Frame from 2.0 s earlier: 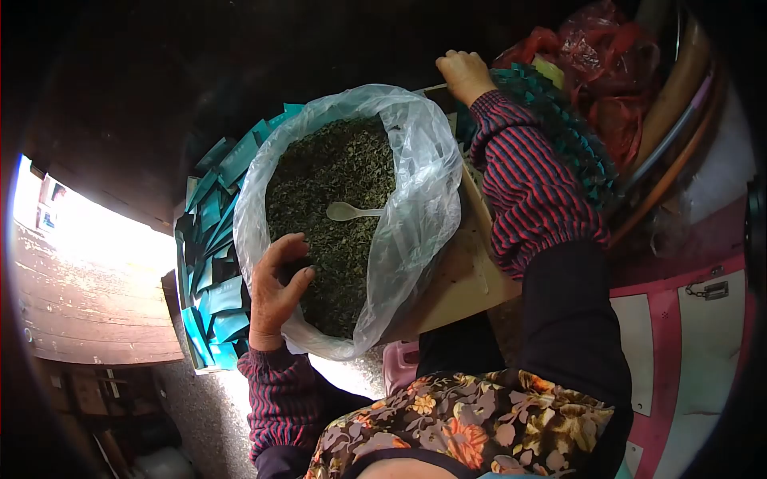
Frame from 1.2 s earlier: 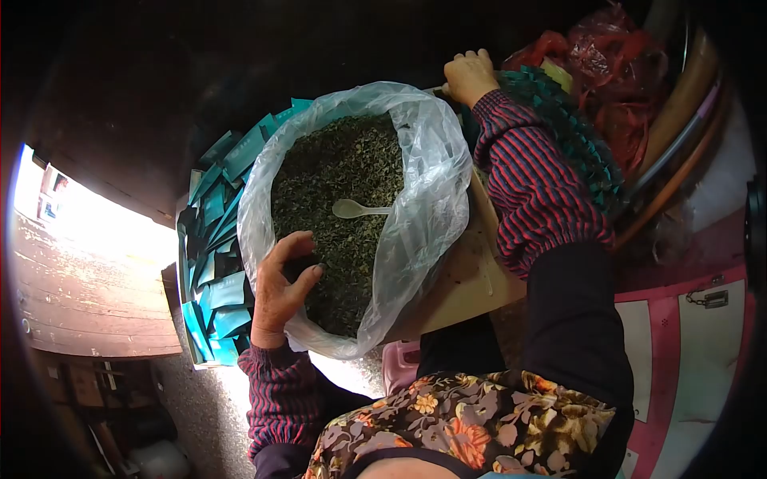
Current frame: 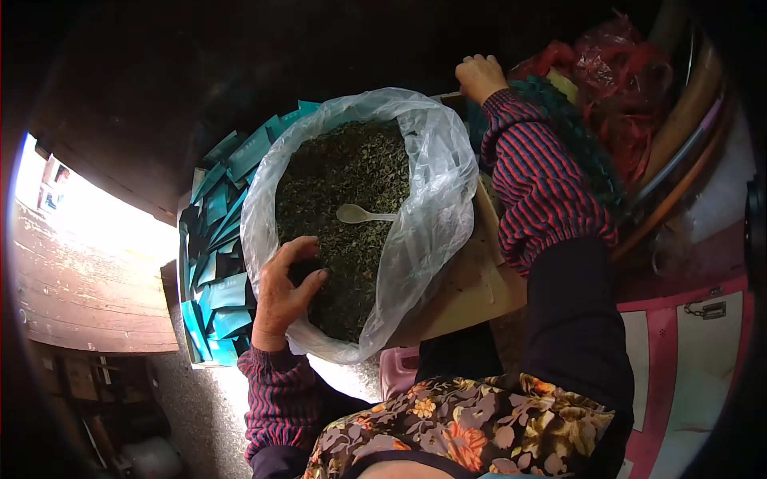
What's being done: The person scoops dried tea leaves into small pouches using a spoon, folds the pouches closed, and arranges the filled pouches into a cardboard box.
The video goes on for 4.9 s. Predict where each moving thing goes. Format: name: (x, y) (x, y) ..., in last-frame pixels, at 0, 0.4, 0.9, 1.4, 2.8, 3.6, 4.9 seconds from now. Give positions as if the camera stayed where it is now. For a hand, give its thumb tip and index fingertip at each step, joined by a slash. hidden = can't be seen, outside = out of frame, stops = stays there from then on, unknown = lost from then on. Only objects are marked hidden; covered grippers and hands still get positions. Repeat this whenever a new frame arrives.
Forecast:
bunch of filled teal pouches: hidden hidden hidden (484, 119) (488, 105) stops
left hand: (320, 277)/(312, 240) (322, 277)/(313, 241) (321, 276)/(312, 241) (538, 242)/(537, 181) (499, 137)/(462, 105) (504, 128)/(462, 97) (509, 132)/(459, 99)
right hand: (467, 82)/(463, 75) (459, 89)/(462, 80) (457, 89)/(459, 77) (473, 92)/(470, 86) (522, 58)/(514, 54) (578, 107)/(567, 90) (491, 71)/(480, 69)

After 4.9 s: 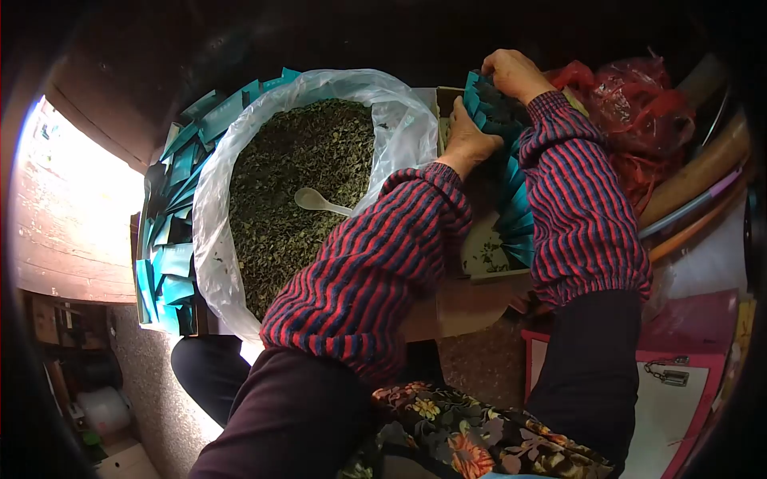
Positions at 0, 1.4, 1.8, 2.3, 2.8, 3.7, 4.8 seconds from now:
left hand: (501, 144)/(455, 97) (510, 133)/(460, 85) (514, 115)/(457, 85) (489, 90)/(452, 83) (476, 85)/(450, 80) (480, 172)/(477, 164) (504, 154)/(531, 137)
right hand: (497, 75)/(486, 70) (571, 175)/(559, 159) (554, 160)/(545, 151) (568, 177)/(562, 165) (515, 157)/(504, 155) (518, 134)/(503, 128) (531, 142)/(523, 134)

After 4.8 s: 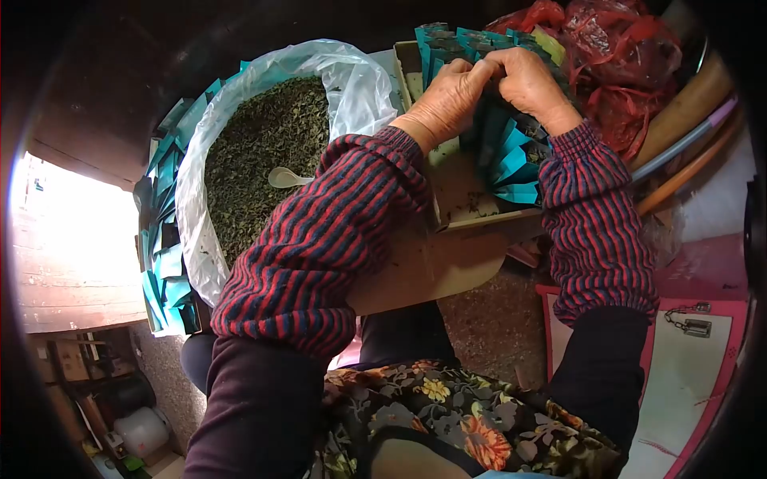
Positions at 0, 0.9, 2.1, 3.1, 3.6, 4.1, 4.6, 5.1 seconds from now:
left hand: (469, 96)/(494, 73) (467, 104)/(489, 70) (464, 102)/(494, 71) (479, 117)/(490, 83) (489, 130)/(477, 115) (479, 132)/(466, 118) (460, 155)/(451, 145) (435, 125)/(427, 113)
right hand: (497, 79)/(487, 72) (507, 86)/(503, 90) (531, 100)/(529, 100) (592, 121)/(590, 111) (585, 181)/(584, 177) (581, 215)/(582, 207) (557, 215)/(555, 211) (529, 218)/(528, 214)

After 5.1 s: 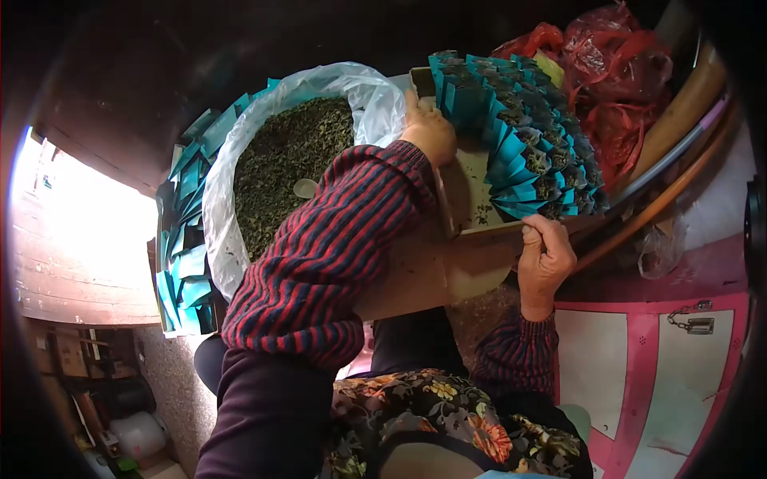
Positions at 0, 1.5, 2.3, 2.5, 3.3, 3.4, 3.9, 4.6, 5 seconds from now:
left hand: (447, 144)/(439, 133) (434, 98)/(432, 90) (450, 147)/(441, 129) (452, 155)/(442, 138) (456, 160)/(455, 156) (458, 161)/(458, 160) (464, 167)/(463, 162) (414, 107)/(421, 96) (293, 153)/(293, 142)
right hand: (532, 222)/(531, 219) (517, 232)/(520, 229) (518, 237)/(520, 233) (519, 239)/(521, 234) (515, 237)/(519, 231) (514, 236)/(517, 231) (510, 239)/(512, 233) (512, 245)/(513, 240) (515, 174)/(510, 166)

